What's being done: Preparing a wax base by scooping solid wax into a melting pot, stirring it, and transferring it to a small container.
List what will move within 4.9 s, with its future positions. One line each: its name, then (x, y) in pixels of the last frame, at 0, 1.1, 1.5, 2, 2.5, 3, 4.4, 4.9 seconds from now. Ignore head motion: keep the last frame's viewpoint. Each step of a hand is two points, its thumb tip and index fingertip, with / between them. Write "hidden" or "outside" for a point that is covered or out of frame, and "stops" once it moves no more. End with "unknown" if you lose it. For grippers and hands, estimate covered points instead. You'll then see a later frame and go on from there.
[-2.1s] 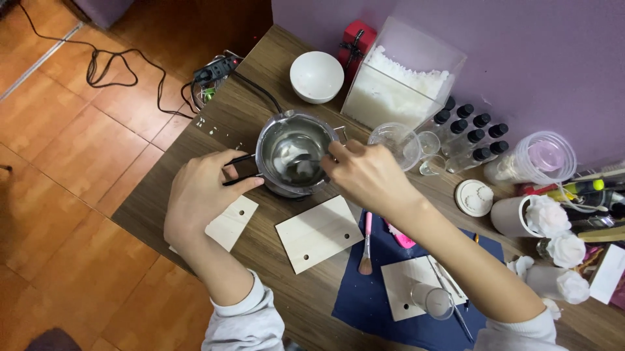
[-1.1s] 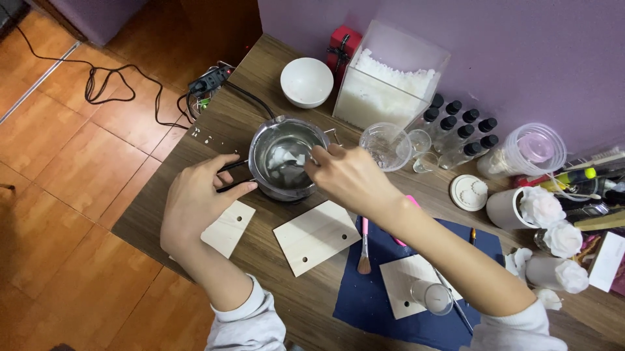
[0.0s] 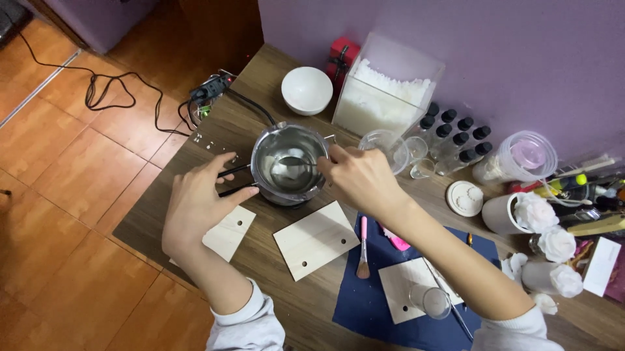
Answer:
steel melting pot with black handle: (290, 162) (292, 171) (293, 163) (292, 163) (295, 168) (329, 239) (365, 297) (369, 299)
metal spoon: (314, 164) (365, 158) (459, 195) (485, 214) (519, 248) (431, 275) (400, 303) (395, 296)
left hand: (254, 193)/(236, 157) (221, 173)/(229, 155) (254, 186)/(217, 163) (247, 184)/(222, 160) (255, 190)/(226, 172) (285, 269)/(254, 236) (310, 318)/(286, 294) (311, 318)/(289, 296)
right hand: (343, 171)/(335, 172) (388, 164)/(385, 167) (490, 221)/(483, 204) (516, 248)/(510, 242) (563, 273)/(531, 260) (483, 304)/(446, 284) (434, 304)/(412, 302) (434, 291)/(411, 292)

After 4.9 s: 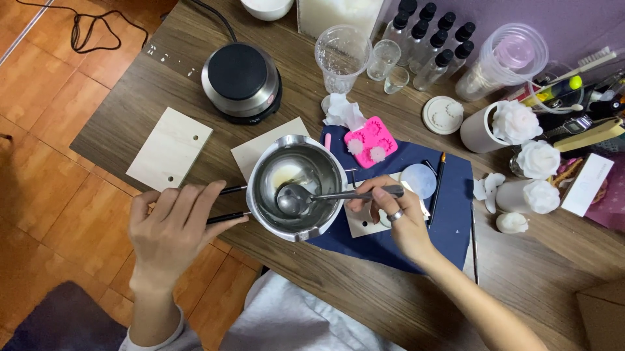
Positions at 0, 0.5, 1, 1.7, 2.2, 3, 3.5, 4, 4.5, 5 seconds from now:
steel melting pot with black handle: (296, 187) (310, 184) (254, 105) (212, 66) (214, 65) (215, 63) (216, 63) (218, 62) (228, 59) (221, 56)
metal spoon: (337, 196) (358, 191) (448, 204) (444, 218) (445, 220) (443, 223) (440, 224) (451, 213) (438, 153) (290, 50)
left hand: (243, 212)/(217, 188) (258, 206)/(235, 178) (209, 144)/(170, 114) (166, 98)/(145, 81) (170, 96)/(148, 83) (172, 97)/(151, 82) (174, 98)/(155, 79) (180, 100)/(157, 87) (202, 95)/(168, 83) (189, 93)/(163, 74)
right hand: (377, 189)/(356, 194) (411, 184)/(389, 187) (511, 211)/(490, 209) (493, 228)/(474, 226) (494, 232)/(474, 228) (489, 239)/(469, 233) (483, 242)/(463, 235) (502, 222)/(484, 219) (497, 159)/(480, 156) (325, 37)/(310, 39)

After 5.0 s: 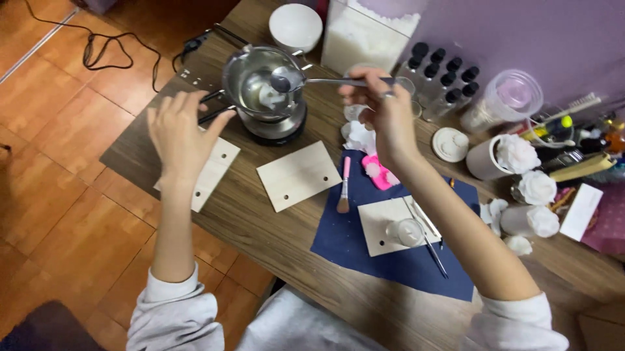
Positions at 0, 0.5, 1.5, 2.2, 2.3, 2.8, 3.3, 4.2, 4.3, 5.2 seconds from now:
metal spoon: (327, 81) (304, 92) (293, 92) stops
small white wax flower: (393, 177) (393, 177) (393, 177) (394, 177) (395, 177) (431, 195) (420, 230) stops
left hand: (231, 113)/(210, 95) (239, 114)/(214, 86) (383, 152)/(390, 150) (388, 163)/(392, 160) (391, 167)/(394, 164) (405, 186)/(410, 181) (416, 217)/(416, 211) (415, 229)/(415, 222) stops
right hand: (368, 72)/(351, 73) (333, 92)/(328, 79) (414, 185)/(419, 169) (396, 187)/(401, 169) (396, 186)/(401, 169) (430, 203)/(438, 186) (422, 236)/(428, 222) stops

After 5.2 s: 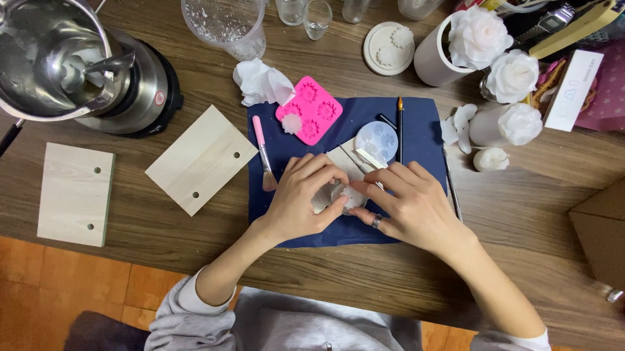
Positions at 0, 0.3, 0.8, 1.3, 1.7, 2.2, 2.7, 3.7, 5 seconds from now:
small white wax flower: (352, 197) (352, 197) (352, 196) (401, 182) (407, 194) (404, 204) (398, 206) (362, 204) (356, 198)
left hand: (345, 199)/(348, 188) (344, 198)/(348, 188) (345, 196)/(349, 188) (345, 197)/(342, 197) (349, 198)/(344, 204) (347, 195)/(345, 209) (349, 197)/(347, 206) (351, 214)/(358, 192) (337, 207)/(350, 193)
right hand: (353, 204)/(358, 189) (352, 204)/(358, 188) (352, 204)/(357, 188) (397, 196)/(403, 170) (403, 206)/(409, 181) (399, 215)/(405, 192) (395, 218)/(400, 195) (362, 212)/(365, 193) (357, 209)/(360, 191)

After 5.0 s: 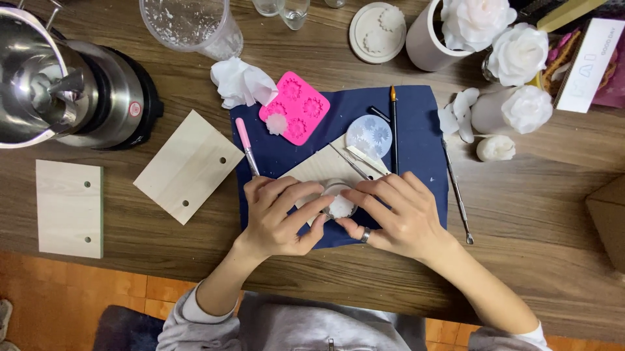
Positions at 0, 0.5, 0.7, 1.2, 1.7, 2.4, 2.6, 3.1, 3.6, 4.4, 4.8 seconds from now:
left hand: (321, 216)/(334, 200) (324, 211)/(333, 198) (325, 210)/(332, 197) (327, 208)/(332, 198) (328, 207)/(332, 203) (332, 208)/(337, 204) (332, 208)/(338, 205) (332, 207)/(336, 206) (329, 206)/(331, 208) (330, 224)/(331, 218) (332, 225)/(330, 217)
right hand: (343, 216)/(345, 196) (340, 213)/(344, 195) (341, 210)/(343, 193) (340, 211)/(344, 192) (339, 213)/(344, 193) (340, 215)/(344, 197) (341, 214)/(345, 195) (341, 214)/(346, 196) (350, 233)/(353, 220) (360, 235)/(356, 225) (361, 231)/(354, 222)

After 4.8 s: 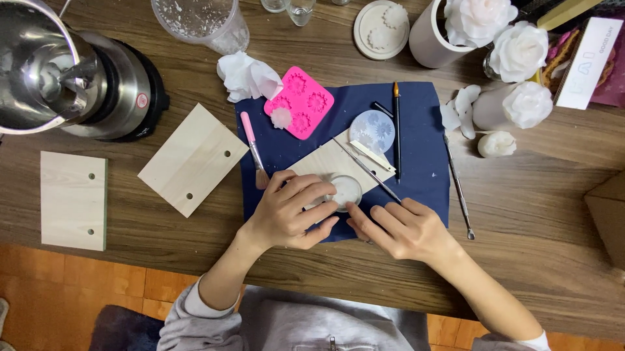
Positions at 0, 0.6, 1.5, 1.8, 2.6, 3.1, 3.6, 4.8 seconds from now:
left hand: (336, 216)/(334, 208) (337, 214)/(341, 201) (318, 194)/(326, 186) (333, 215)/(338, 197) (334, 209)/(330, 199) (341, 213)/(345, 181) (341, 210)/(348, 182) (331, 211)/(338, 193)
right hand: (365, 220)/(358, 213) (367, 218)/(354, 204) (347, 196)/(358, 204) (357, 196)/(365, 200) (361, 223)/(356, 215) (353, 213)/(349, 192) (353, 212)/(347, 197) (405, 212)/(405, 187)

